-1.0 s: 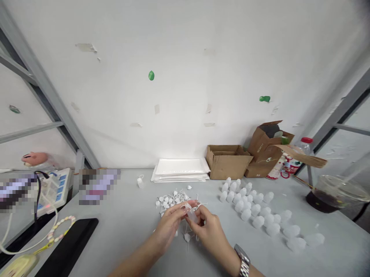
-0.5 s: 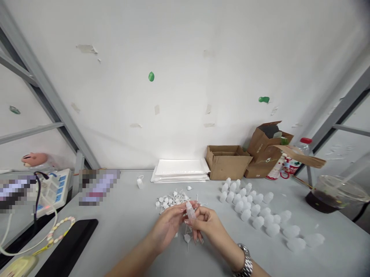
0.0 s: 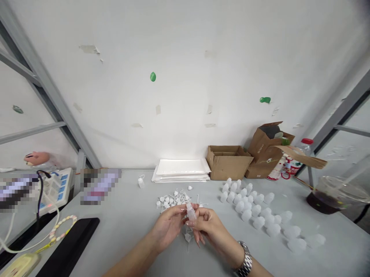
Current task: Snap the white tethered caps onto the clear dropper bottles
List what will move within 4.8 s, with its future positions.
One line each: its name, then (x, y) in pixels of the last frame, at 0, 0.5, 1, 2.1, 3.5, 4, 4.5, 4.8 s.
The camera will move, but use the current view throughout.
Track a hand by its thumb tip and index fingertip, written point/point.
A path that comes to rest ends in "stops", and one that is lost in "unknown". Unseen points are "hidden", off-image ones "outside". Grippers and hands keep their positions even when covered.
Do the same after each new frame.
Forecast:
clear dropper bottle: (191, 214) (192, 217) (192, 218) (197, 203) (190, 215) stops
left hand: (185, 208)/(196, 206) (188, 210)/(199, 211) (184, 205)/(193, 198) (181, 199)/(182, 196) (177, 194)/(174, 200) (179, 196)/(177, 203) (180, 194)/(175, 201) (183, 197)/(178, 203)
right hand: (187, 222)/(194, 225) (189, 227)/(194, 233) (191, 220)/(187, 231) (196, 207)/(191, 213) (186, 221)/(195, 222) (185, 220)/(192, 222) (184, 220)/(190, 223) (185, 221)/(192, 225)

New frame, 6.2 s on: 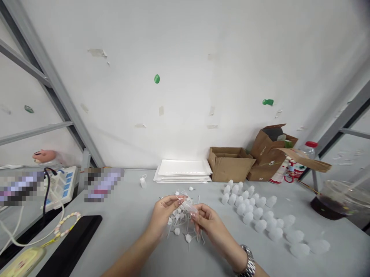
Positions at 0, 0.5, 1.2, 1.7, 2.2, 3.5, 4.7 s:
clear dropper bottle: (190, 209) (188, 210) (192, 212) (195, 208) (192, 210) (189, 210) (136, 201)
white tethered cap: (184, 203) (182, 204) (187, 207) (189, 201) (186, 207) (184, 207) (139, 198)
left hand: (184, 200)/(184, 199) (183, 199)/(183, 199) (186, 206)/(185, 204) (188, 212)/(185, 216) (177, 193)/(178, 189) (180, 195)/(182, 194) (145, 199)/(144, 198)
right hand: (192, 214)/(191, 213) (187, 218)/(191, 213) (196, 206)/(191, 224) (199, 202)/(195, 218) (198, 205)/(194, 219) (193, 210)/(193, 221) (196, 208)/(187, 212)

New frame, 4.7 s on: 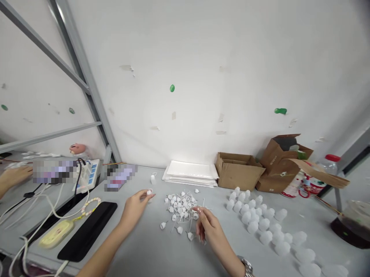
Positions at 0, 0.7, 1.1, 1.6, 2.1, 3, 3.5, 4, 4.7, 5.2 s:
clear dropper bottle: (147, 195) (144, 187) (145, 186) stops
white tethered cap: (149, 192) (145, 184) stops
clear dropper bottle: (230, 205) (230, 205) (230, 204) (229, 203) (217, 206) (204, 205) (197, 209) stops
thin white tether ring: hidden hidden hidden hidden (180, 204) (178, 188) (187, 195) (194, 198) (193, 202) (191, 202)
left hand: (155, 194)/(153, 193) (150, 186)/(147, 183) (163, 180)/(161, 174) (184, 208)/(179, 201) (188, 213)/(184, 208) (178, 184)/(176, 189) (188, 193)/(184, 199) (197, 214)/(195, 198) (194, 204)/(199, 199) (191, 206)/(198, 199)
right hand: (199, 208)/(191, 211) (193, 212)/(187, 216) (229, 195)/(231, 194) (230, 199)/(231, 204) (215, 202)/(217, 207) (200, 206)/(198, 207) (195, 211)/(196, 220) (193, 211)/(194, 219) (198, 213)/(197, 214) (199, 214)/(195, 211)

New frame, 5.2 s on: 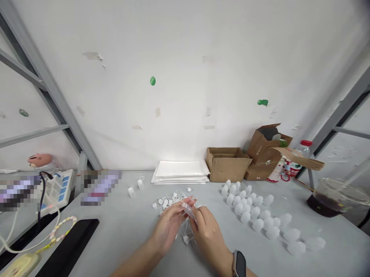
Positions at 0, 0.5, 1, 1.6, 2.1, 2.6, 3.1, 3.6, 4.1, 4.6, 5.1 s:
clear dropper bottle: (188, 210) (189, 209) (189, 209) (189, 209) (201, 197) (197, 199) (198, 198) (198, 200) (192, 211) stops
white tethered cap: (186, 239) (186, 239) (186, 239) (186, 239) (186, 239) (192, 236) (194, 233) (184, 210) (181, 203) (183, 205) (184, 207)
thin white tether ring: (184, 204) (184, 203) (185, 200) (186, 199) (199, 188) (194, 189) (195, 188) (195, 190) hidden hidden hidden
left hand: (184, 208)/(191, 199) (183, 206)/(189, 197) (184, 206)/(191, 196) (183, 206)/(192, 198) (192, 235)/(191, 222) (193, 241)/(195, 234) (195, 240)/(197, 232) (185, 211)/(188, 208) (182, 202)/(186, 199) (186, 207)/(186, 200) (185, 203)/(185, 201)
right hand: (193, 215)/(188, 212) (194, 216)/(188, 210) (184, 216)/(189, 217) (189, 218)/(187, 219) (202, 203)/(196, 202) (198, 206)/(194, 207) (199, 203)/(196, 207) (196, 203)/(197, 209) (191, 216)/(192, 213) (192, 216)/(189, 213) (194, 217)/(188, 212)

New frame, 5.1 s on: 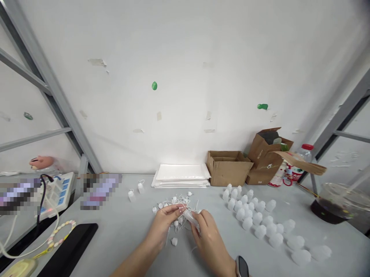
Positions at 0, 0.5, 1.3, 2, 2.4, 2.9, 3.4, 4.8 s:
clear dropper bottle: (190, 217) (190, 216) (189, 215) (191, 216) (195, 209) (196, 208) (199, 203) (192, 214)
white tethered cap: (184, 212) (184, 210) (182, 208) (185, 211) (190, 205) (192, 206) (194, 199) (183, 209)
left hand: (185, 208)/(185, 205) (186, 209)/(186, 206) (183, 206)/(183, 204) (186, 211)/(188, 208) (187, 215)/(186, 222) (188, 215)/(186, 224) (184, 205)/(182, 212) (177, 202)/(180, 197)
right hand: (194, 222)/(188, 217) (193, 210)/(191, 215) (194, 212)/(190, 228) (197, 209)/(193, 228) (201, 205)/(199, 219) (202, 206)/(201, 218) (204, 201)/(203, 212) (193, 217)/(192, 219)

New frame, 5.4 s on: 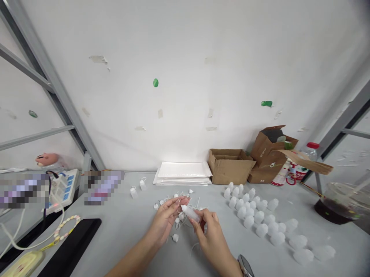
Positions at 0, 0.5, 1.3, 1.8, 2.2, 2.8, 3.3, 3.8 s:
clear dropper bottle: (191, 213) (187, 208) (124, 198) (127, 199) stops
white tethered cap: (184, 209) (181, 203) (126, 196) stops
clear dropper bottle: (233, 202) (233, 202) (233, 202) (233, 203) (222, 204) (215, 200) (189, 215) (190, 214)
thin white tether ring: hidden hidden hidden hidden hidden (177, 192) (185, 204) (187, 204)
left hand: (181, 200)/(183, 197) (180, 197)/(182, 193) (130, 197)/(127, 193) (134, 195)/(123, 189) (167, 201)/(169, 193) (176, 196)/(178, 198) (187, 203)/(189, 202) (187, 205)/(187, 203)
right hand: (192, 219)/(192, 220) (193, 213)/(189, 206) (197, 210)/(195, 200) (233, 194)/(238, 198) (224, 197)/(224, 203) (211, 200)/(214, 200) (186, 219)/(187, 219) (186, 218)/(187, 216)

